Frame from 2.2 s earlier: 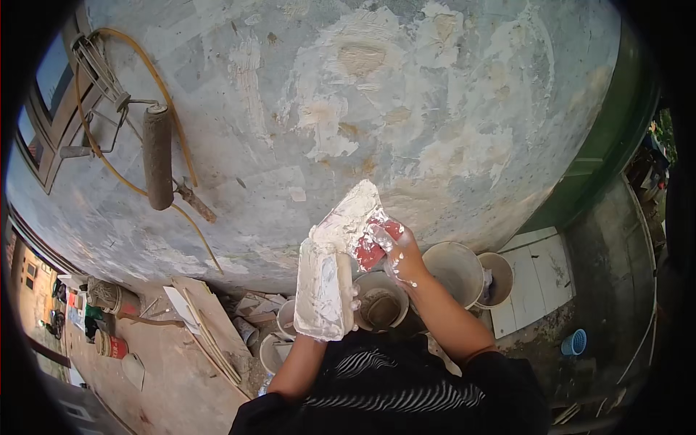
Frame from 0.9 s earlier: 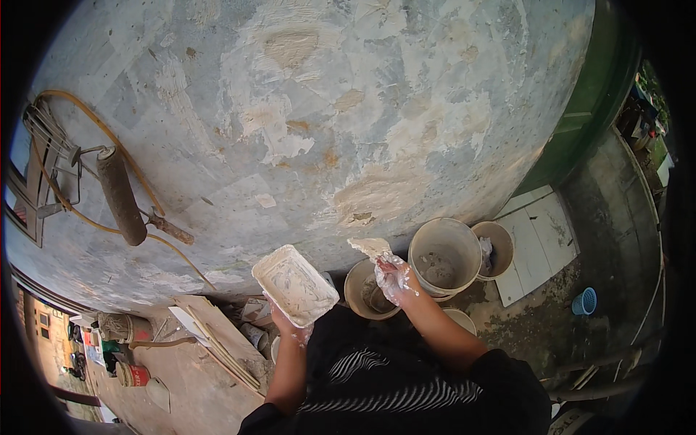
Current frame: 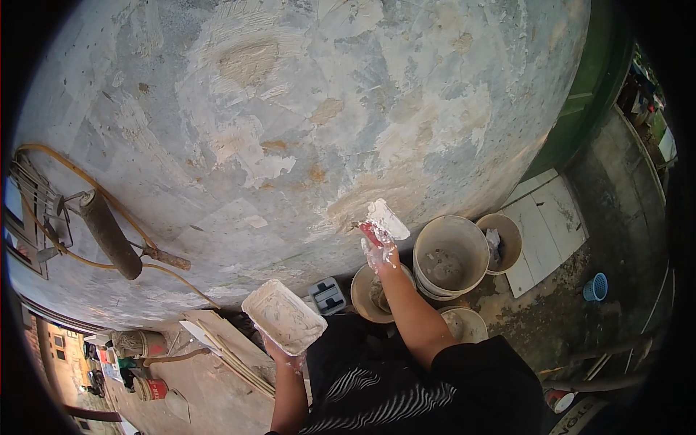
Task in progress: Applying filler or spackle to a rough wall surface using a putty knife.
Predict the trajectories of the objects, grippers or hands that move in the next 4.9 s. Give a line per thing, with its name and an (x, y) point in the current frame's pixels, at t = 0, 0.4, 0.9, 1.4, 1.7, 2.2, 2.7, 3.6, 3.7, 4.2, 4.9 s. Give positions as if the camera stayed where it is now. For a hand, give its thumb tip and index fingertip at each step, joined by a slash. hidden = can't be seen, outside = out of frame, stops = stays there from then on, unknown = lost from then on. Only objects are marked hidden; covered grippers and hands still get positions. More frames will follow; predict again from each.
white rectangular filler tub: (284, 318) (280, 323) (282, 325) (276, 330) (277, 327) (276, 326) (282, 321) (270, 334) stops
red-handled putty knife: (382, 225) (386, 234) (367, 250) (357, 243) (347, 241) (321, 257) (366, 246) (349, 259) (361, 247) (329, 260) (345, 255)
left hand: (259, 323)/(270, 307) (255, 331)/(267, 313) (258, 332)/(269, 315) (255, 338)/(265, 321) (256, 335)/(266, 318) (255, 334)/(266, 317) (260, 328)/(271, 312) (250, 343)/(259, 326) (250, 345)/(258, 328) stops
right hand: (380, 234)/(374, 225) (385, 242)/(380, 235) (362, 249)/(361, 243) (346, 249)/(351, 243) (335, 247)/(345, 243) (315, 267)/(328, 255) (359, 256)/(373, 246) (341, 266)/(356, 254) (348, 257)/(366, 245) (328, 269)/(338, 254) (339, 262)/(354, 249)

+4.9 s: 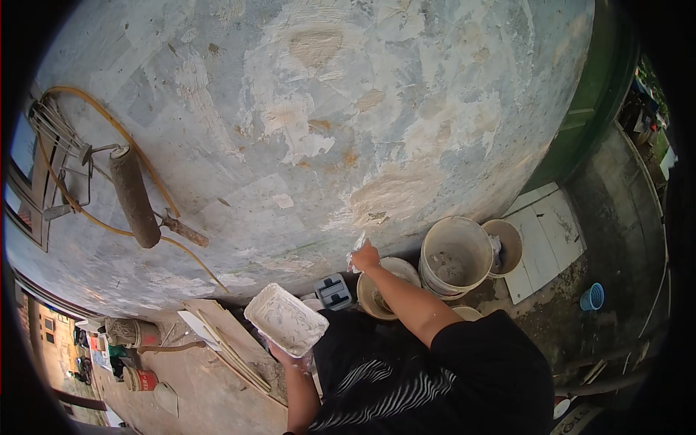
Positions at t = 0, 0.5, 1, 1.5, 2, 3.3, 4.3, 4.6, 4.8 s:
white rectangular filler tub: (286, 321) (286, 320) (298, 305) (297, 287) (286, 291) (282, 294) (281, 312) stops
red-handled putty knife: (358, 247) (331, 254) (380, 243) (357, 268) (333, 290) (340, 297) (401, 241) (395, 233) (394, 226)
left hand: (267, 330)/(275, 313) (264, 328)/(274, 308) (272, 313)/(285, 290) (271, 308)/(283, 282) (268, 325)/(260, 294) (268, 335)/(273, 294) (299, 319)/(262, 314) (294, 321)/(259, 316) (293, 321)/(259, 315)
right hand: (352, 253)/(367, 241) (337, 257)/(341, 249) (396, 243)/(389, 240) (371, 279)/(369, 275) (350, 300)/(344, 293) (355, 294)/(348, 292) (412, 236)/(402, 237) (407, 226)/(396, 228) (406, 218)/(395, 219)

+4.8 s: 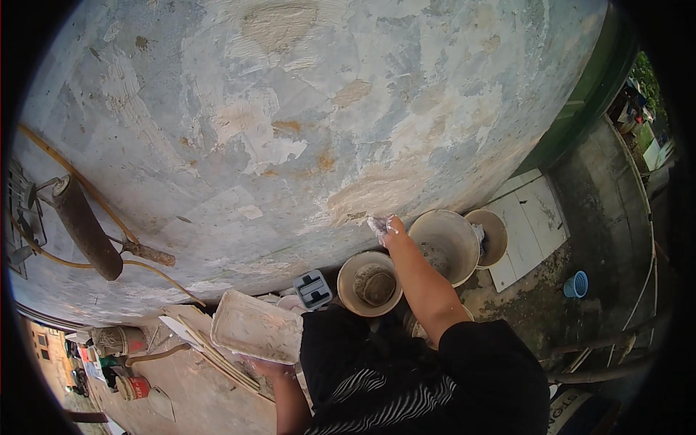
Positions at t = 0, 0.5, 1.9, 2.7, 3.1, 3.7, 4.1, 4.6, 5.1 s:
red-handled putty knife: (375, 223) (390, 229) (376, 227) (371, 235) (378, 240) (369, 237) (384, 230) (380, 223) (373, 225)
right hand: (387, 214)/(376, 215) (402, 222)/(391, 224) (380, 229)/(377, 226) (376, 228)/(368, 228) (384, 236)/(376, 235) (379, 232)/(371, 232) (393, 230)/(385, 229) (389, 225)/(382, 224) (381, 225)/(374, 225)

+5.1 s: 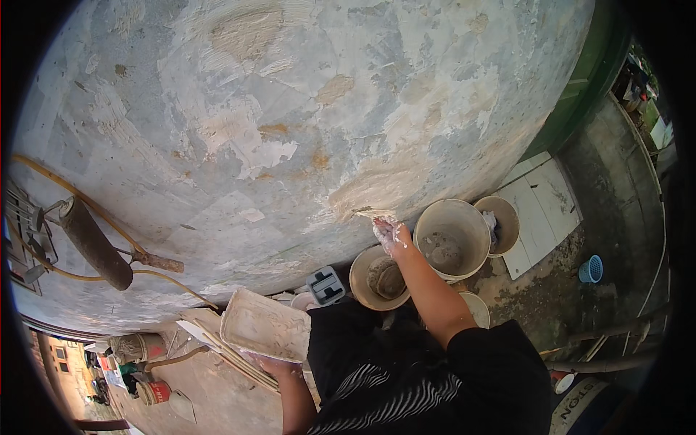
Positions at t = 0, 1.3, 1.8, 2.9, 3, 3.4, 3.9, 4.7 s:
white rectangular filler tub: (265, 326) (266, 329) (267, 327) (311, 294) (314, 296) (301, 309) (286, 316) (279, 328)
red-handled putty knife: (380, 219) (380, 213) (392, 224) (412, 254) (387, 271) (363, 297) (336, 310) (385, 232)
left hand: (271, 339)/(251, 328) (270, 343)/(250, 327) (279, 341)/(247, 333) (276, 315)/(290, 286) (280, 316)/(295, 287) (270, 335)/(281, 299) (266, 349)/(273, 307) (279, 348)/(260, 327)
right hand: (388, 218)/(381, 218) (387, 209)/(381, 209) (395, 223)/(391, 222) (428, 270)/(424, 250) (406, 284)/(403, 265) (383, 310)/(379, 303) (356, 324)/(347, 319) (391, 231)/(386, 230)

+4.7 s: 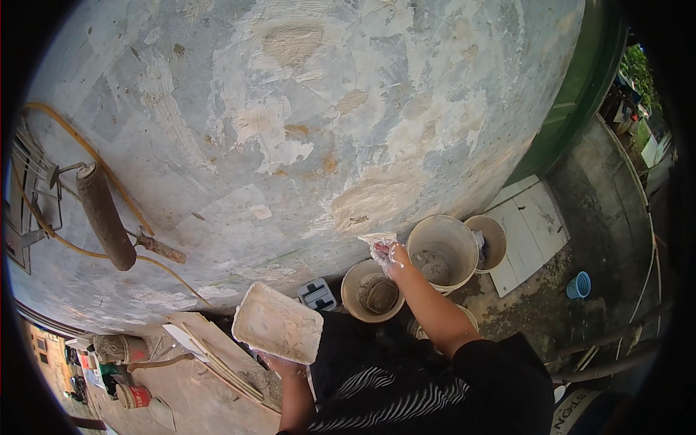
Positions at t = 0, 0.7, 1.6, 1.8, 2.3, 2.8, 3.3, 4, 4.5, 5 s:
white rectangular filler tub: (277, 324) (275, 316) (274, 314) (280, 310) (281, 314) (300, 302) (294, 300) (319, 284) (332, 290) (329, 293)
red-handled putty knife: (380, 241) (379, 222) (390, 216) (407, 206) (393, 208) (443, 189) (409, 215) (365, 246) stops
left hand: (276, 343)/(257, 323) (276, 329)/(253, 317) (281, 326)/(256, 315) (280, 324)/(260, 310) (279, 330)/(260, 311) (303, 319)/(276, 299) (267, 316)/(278, 289) (278, 302)/(298, 271) (292, 305)/(314, 275) (289, 313)/(311, 280)
right hand: (385, 241)/(380, 240) (388, 216)/(381, 215) (392, 211)/(387, 211) (413, 210)/(410, 209) (396, 202)/(393, 201) (458, 206)/(453, 191) (416, 232)/(410, 221) (382, 267)/(379, 260) (383, 268)/(381, 262) (380, 266)/(377, 258)

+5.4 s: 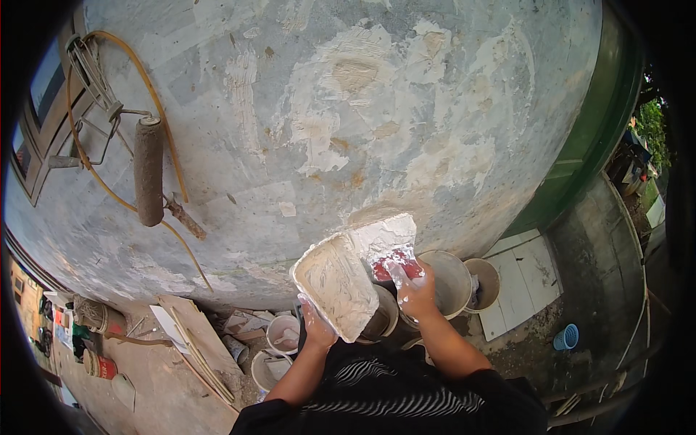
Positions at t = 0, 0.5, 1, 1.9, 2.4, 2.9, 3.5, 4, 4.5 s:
white rectangular filler tub: (335, 287) (332, 288) (323, 288) (331, 288) (337, 292) (315, 295) (325, 303) (308, 295) (327, 288)
red-handled putty knife: (388, 244) (383, 250) (385, 246) (372, 260) (374, 260) (382, 242) (382, 252) (376, 246) (357, 261)
left hand: (298, 296)/(321, 272) (296, 295)/(318, 273) (286, 297)/(310, 274) (303, 296)/(319, 277) (308, 296)/(326, 279) (277, 294)/(302, 276) (292, 297)/(317, 284) (275, 291)/(298, 276) (289, 287)/(316, 271)
right hand: (391, 267)/(390, 260) (388, 269)/(386, 265) (390, 268)/(387, 264) (378, 279)/(376, 273) (380, 284)/(378, 271) (391, 262)/(387, 254) (395, 256)/(393, 248) (393, 249)/(390, 243) (367, 284)/(364, 272)

